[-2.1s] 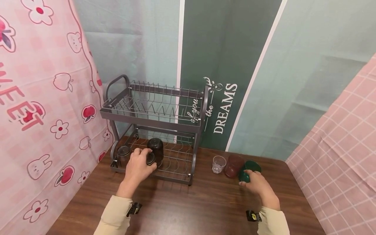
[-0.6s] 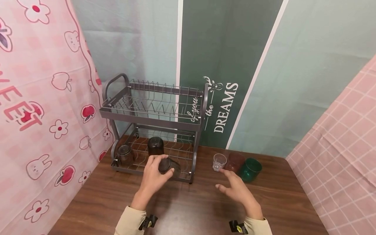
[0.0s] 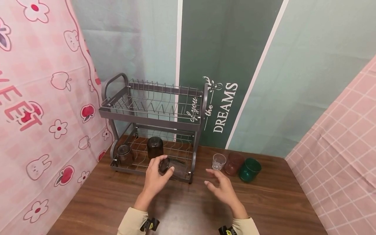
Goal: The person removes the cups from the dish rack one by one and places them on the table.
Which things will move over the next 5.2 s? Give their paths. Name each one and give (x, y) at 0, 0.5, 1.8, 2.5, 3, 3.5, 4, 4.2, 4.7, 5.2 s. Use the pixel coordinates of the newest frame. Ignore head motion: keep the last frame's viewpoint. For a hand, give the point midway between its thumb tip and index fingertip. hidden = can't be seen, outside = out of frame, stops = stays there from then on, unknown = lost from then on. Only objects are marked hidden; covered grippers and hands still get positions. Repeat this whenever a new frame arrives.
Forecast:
smoky gray glass cup: (174, 168) (179, 170) (188, 174) (192, 172) (201, 172) (208, 172) (214, 174) stops
left hand: (173, 164) (176, 166) (183, 170) (178, 166) (173, 168) (169, 167) (167, 165) (166, 164) (165, 161) (164, 156)
right hand: (210, 179) (205, 174) (199, 176) (202, 175) (210, 172) (215, 172) (220, 173) stops

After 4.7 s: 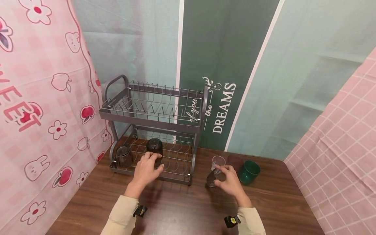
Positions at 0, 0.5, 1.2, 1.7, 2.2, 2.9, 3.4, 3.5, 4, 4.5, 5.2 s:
large dark brown cup: (154, 148) (154, 148) (154, 148) (154, 150) (155, 150) (156, 150) (156, 148) (156, 149) (157, 153) (159, 158) (165, 165)
left hand: (164, 162) (163, 158) (163, 151) (163, 148) (163, 147) (162, 145) (161, 144) (162, 145) (162, 149) (164, 154) (168, 160)
right hand: (220, 175) (220, 176) (219, 175) (218, 175) (217, 177) (213, 179) (212, 178) (212, 178) (212, 181) (211, 183) (206, 185)

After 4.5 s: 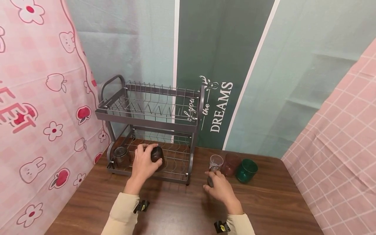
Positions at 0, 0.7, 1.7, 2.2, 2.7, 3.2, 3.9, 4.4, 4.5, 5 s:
large dark brown cup: (157, 157) (163, 164) (172, 168) (176, 171) (181, 174) (183, 175) (191, 175) (202, 176) (204, 177) (214, 182)
left hand: (162, 153) (166, 160) (167, 164) (170, 167) (175, 170) (178, 170) (173, 166) (166, 167) (164, 167) (156, 167)
right hand: (209, 182) (204, 183) (202, 181) (201, 179) (199, 178) (200, 178) (206, 177) (215, 177) (215, 177) (221, 179)

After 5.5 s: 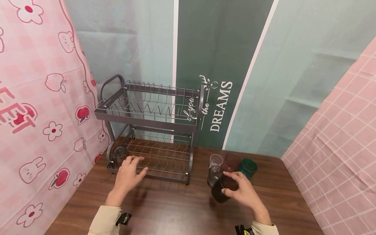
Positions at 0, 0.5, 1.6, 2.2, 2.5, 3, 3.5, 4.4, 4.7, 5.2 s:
large dark brown cup: (225, 187) (231, 186) (234, 179) stops
smoky gray glass cup: (121, 155) (121, 155) (121, 155) (121, 155) (121, 155) (124, 151) (124, 151) (128, 156) (131, 159) (138, 164)
left hand: (147, 166) (143, 162) (136, 153) (133, 152) (132, 151) (127, 149) (126, 151) (132, 154) (136, 157) (142, 162)
right hand: (227, 183) (234, 181) (238, 175) (236, 175) (235, 174) (235, 173) (235, 173) (239, 177) (238, 180) (235, 185)

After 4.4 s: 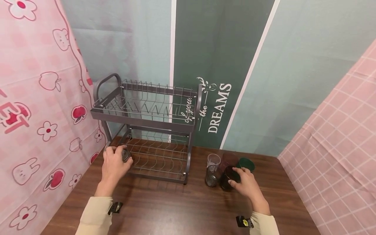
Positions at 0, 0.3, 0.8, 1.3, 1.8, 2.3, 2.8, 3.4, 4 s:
smoky gray glass cup: (125, 156) (128, 159) (135, 164) (145, 169) (157, 174) (166, 176) (173, 178) (181, 180) (183, 182)
left hand: (129, 154) (133, 157) (140, 162) (149, 167) (161, 172) (170, 175) (173, 174) (177, 176) (179, 176)
right hand: (236, 177) (236, 179) (232, 185) (225, 186) (216, 187) (206, 187) (200, 186) (198, 181) (196, 181)

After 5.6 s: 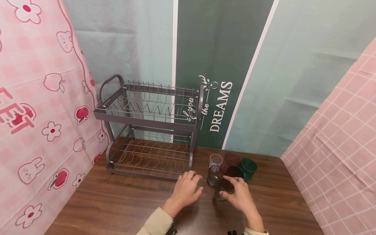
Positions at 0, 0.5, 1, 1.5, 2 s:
smoky gray glass cup: (223, 190) (236, 192) (243, 189) (248, 185) (249, 183)
left hand: (205, 185) (210, 187) (213, 186) (215, 185) (217, 185)
right hand: (227, 187) (238, 189) (247, 186) (252, 182) (253, 181)

